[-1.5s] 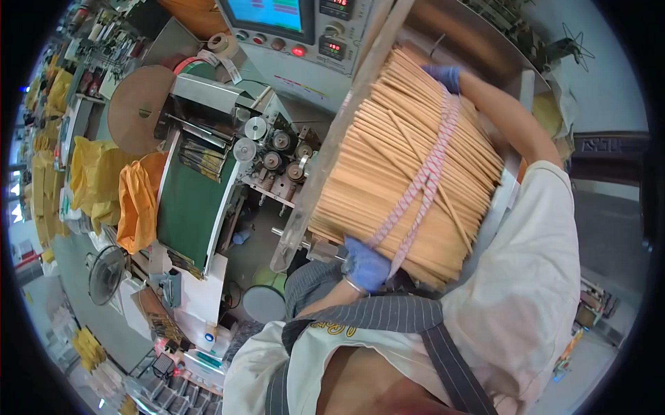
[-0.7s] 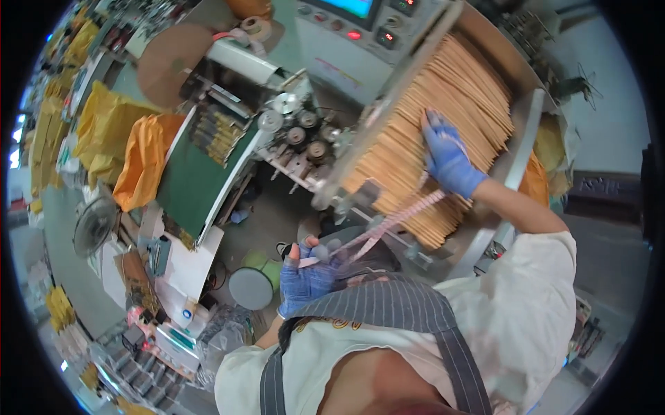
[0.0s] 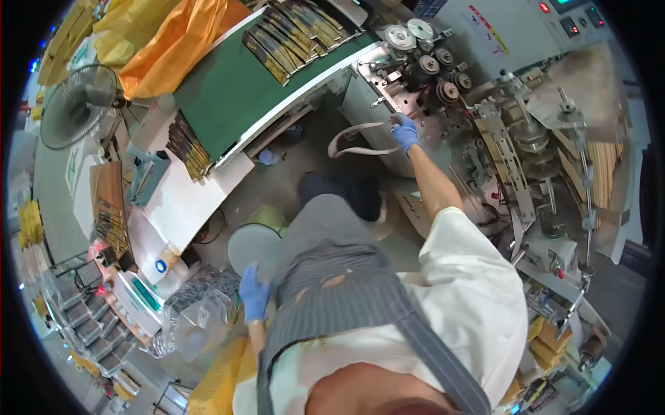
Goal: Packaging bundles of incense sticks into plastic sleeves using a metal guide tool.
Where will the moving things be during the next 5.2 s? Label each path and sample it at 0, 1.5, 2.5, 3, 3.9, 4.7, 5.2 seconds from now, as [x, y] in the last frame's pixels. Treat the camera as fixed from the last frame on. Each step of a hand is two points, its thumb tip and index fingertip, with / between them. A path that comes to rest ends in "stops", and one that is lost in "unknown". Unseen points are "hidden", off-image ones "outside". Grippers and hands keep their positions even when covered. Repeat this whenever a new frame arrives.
bunch of black and gold packets: [189, 147] [152, 233] [139, 239] [165, 272] [158, 281] stops
left hand: [268, 274]/[260, 260] [169, 201]/[161, 190] [157, 243]/[128, 218] [167, 242]/[170, 238] [167, 233]/[170, 234] [158, 237]/[161, 237] [170, 247]/[165, 242]
right hand: [396, 123]/[390, 115] [168, 198]/[168, 189] [149, 243]/[131, 226] [162, 237]/[165, 239] [166, 239]/[172, 239] [164, 240]/[168, 240] [167, 235]/[171, 235]

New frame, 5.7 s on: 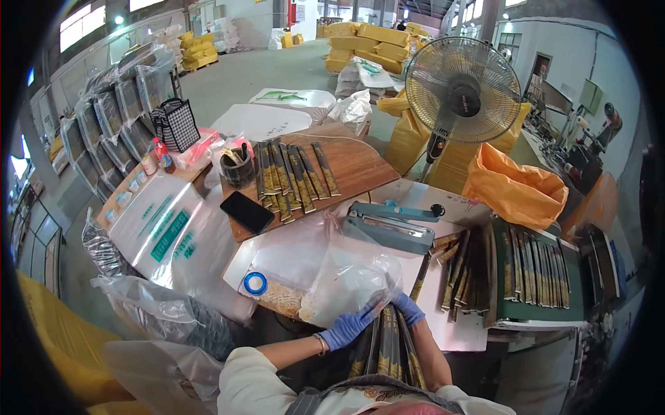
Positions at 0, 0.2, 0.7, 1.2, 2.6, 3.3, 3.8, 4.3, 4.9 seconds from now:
bunch of black and gold packets: [387, 342] [384, 335] [409, 277] [427, 271] [365, 282] [369, 289] [369, 275] stops
clear plastic sleeve: [351, 280] [367, 284] [410, 283] [424, 277] [365, 279] [370, 285] [370, 271] stops
bunch of black and gold packets: [464, 272] [464, 272] [464, 272] [464, 272] [464, 272] [464, 272] [480, 254] [490, 262] [503, 284]
clear plastic sleeve: hidden hidden hidden hidden [296, 250] [341, 257] [353, 263] stops
left hand: [361, 315]/[383, 301] [366, 325]/[385, 315] [384, 250]/[394, 240] [427, 288]/[425, 252] [300, 264]/[298, 263] [321, 256]/[314, 247] [441, 244]/[444, 232] [439, 278]/[434, 255] [442, 308]/[441, 300]
right hand: [381, 291]/[377, 284] [396, 320]/[390, 312] [450, 294]/[454, 292] [441, 263]/[445, 255] [365, 278]/[371, 265] [372, 272]/[378, 270] [481, 273]/[499, 257] [479, 258]/[487, 263] [450, 301]/[447, 297]

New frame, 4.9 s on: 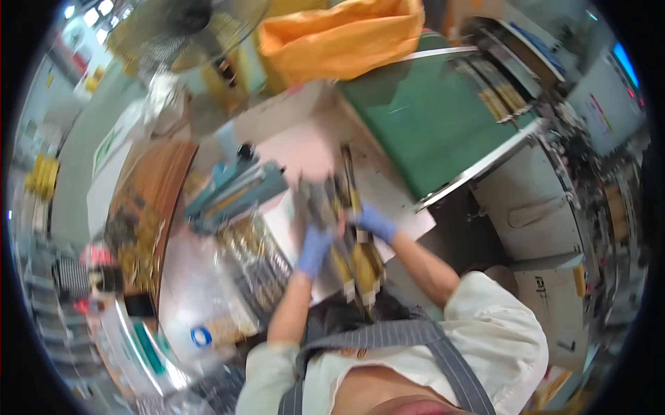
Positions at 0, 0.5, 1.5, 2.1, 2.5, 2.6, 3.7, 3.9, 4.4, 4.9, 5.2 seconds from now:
bunch of black and gold packets: [341, 233] [360, 297] [246, 321] [285, 364] [304, 355] [301, 347] [292, 345] [226, 334] [228, 374] [284, 259] [230, 262]
clear plastic sleeve: [209, 290] [209, 290] [209, 290] [219, 320] [219, 308] [229, 295] [302, 315] [269, 287] [272, 302] [298, 246] [245, 252]
teal heat sealer: [235, 194] [235, 194] [235, 194] [235, 194] [235, 194] [235, 194] [235, 194] [235, 194] [235, 194] [213, 211] [230, 193]
left hand: [343, 227]/[338, 216] [311, 260]/[303, 237] [292, 287]/[286, 242] [223, 310]/[212, 309] [269, 317]/[268, 300] [272, 312]/[274, 295] [310, 321]/[321, 305] [225, 259]/[229, 252] [276, 272]/[246, 248] [285, 209]/[281, 204] [235, 233]/[239, 231]
right hand: [344, 216]/[341, 209] [321, 259]/[312, 232] [285, 282]/[270, 217] [260, 304]/[258, 306] [265, 279]/[255, 274] [274, 273]/[264, 268] [362, 294]/[352, 281] [329, 257]/[324, 249] [294, 257]/[293, 249] [196, 154]/[196, 146] [245, 152]/[245, 152]

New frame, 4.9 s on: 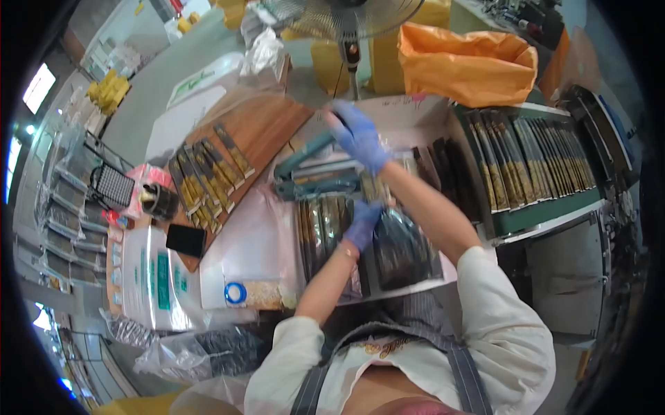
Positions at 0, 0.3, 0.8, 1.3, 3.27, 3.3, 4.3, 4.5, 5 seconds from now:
bunch of black and gold packets: [324, 239] [324, 239] [324, 239] [390, 295] hidden hidden hidden hidden hidden
clear plastic sleeve: [324, 233] [324, 233] [324, 233] [389, 289] hidden hidden hidden hidden hidden
bunch of black and gold packets: [400, 244] [343, 231] [337, 241] [374, 291] hidden hidden hidden hidden hidden
clear plastic sleeve: [398, 239] [343, 226] [335, 236] [365, 295] hidden hidden hidden hidden hidden
bunch of black and gold packets: [509, 161] [509, 161] [509, 161] [509, 161] [444, 191] [441, 190] [435, 211] [436, 219] [448, 220]
teal heat sealer: [320, 174] [338, 165] [334, 174] stops
left hand: [394, 201]/[390, 195] [333, 204]/[336, 204] [338, 230]/[299, 218] [363, 312]/[352, 295] [414, 168]/[391, 165] [418, 166]/[390, 163] [422, 184]/[402, 173] [425, 192]/[417, 188] [423, 257]/[400, 182]
right hand: [340, 115]/[340, 108] [374, 134]/[372, 134] [381, 146]/[378, 144] [404, 310]/[403, 288] [443, 158]/[460, 146] [440, 155]/[459, 145] [444, 165]/[452, 166] [427, 184]/[426, 184] [418, 253]/[430, 178]

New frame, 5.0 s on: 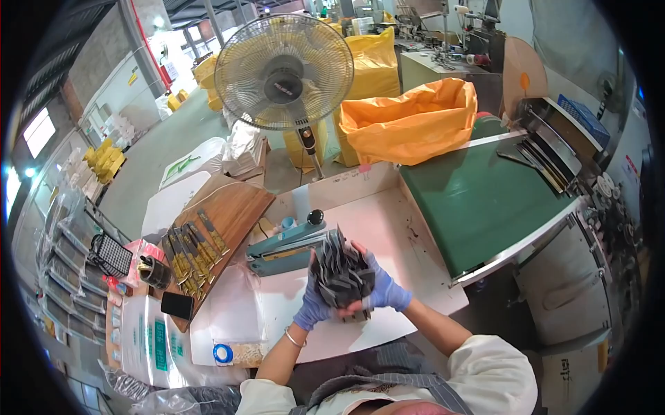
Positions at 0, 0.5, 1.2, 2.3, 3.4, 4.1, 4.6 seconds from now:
bunch of black and gold packets: [343, 275] [334, 334] [332, 372] [332, 368] [353, 362] [325, 331] [354, 313]
clear plastic sleeve: hidden hidden [236, 314] [274, 332] [351, 352] [326, 328] [354, 299]
left hand: [353, 309]/[330, 251] [331, 320]/[341, 296] [253, 325]/[248, 323] [271, 327]/[273, 330] [338, 384]/[351, 369] [320, 333]/[315, 324] [349, 282]/[346, 273]
right hand: [351, 307]/[354, 243] [317, 307]/[310, 282] [305, 331]/[303, 334] [300, 329]/[302, 334] [402, 370]/[392, 360] [342, 325]/[343, 318] [289, 213]/[291, 204]

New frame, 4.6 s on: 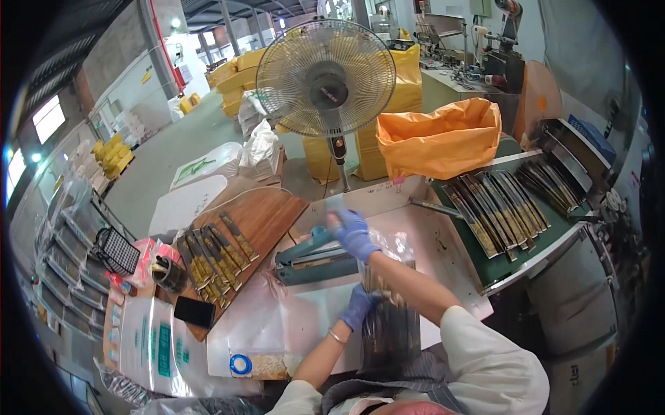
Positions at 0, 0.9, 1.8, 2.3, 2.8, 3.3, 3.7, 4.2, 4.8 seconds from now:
bunch of black and gold packets: [390, 322] [346, 309] [331, 339] [319, 338] [331, 335] stops
clear plastic sleeve: [390, 308] [345, 304] [329, 333] [316, 333] [330, 330] stops
teal heat sealer: [315, 259] [328, 256] stops
long black and gold wrapper strip: hidden hidden [534, 235] [534, 235] [534, 235] [535, 252] [505, 244] [564, 275] [467, 345]
single black and gold packet: [239, 236] [239, 236] [239, 236] [239, 236] [239, 236] [239, 236] [239, 236] [235, 222] [480, 262]
left hand: [386, 291]/[381, 282] [274, 332]/[269, 330] [266, 316]/[268, 318] [276, 306]/[279, 311] [292, 307]/[288, 308] [338, 314]/[331, 306] [300, 250]/[293, 242] [238, 237]/[230, 237] [447, 308]/[445, 287]
right hand: [331, 219]/[334, 211] [368, 230]/[368, 226] [305, 313]/[310, 317] [286, 310]/[293, 314] [302, 309]/[307, 306] [489, 251]/[493, 236] [495, 245]/[497, 236] [560, 279]/[567, 269] [471, 316]/[473, 313]

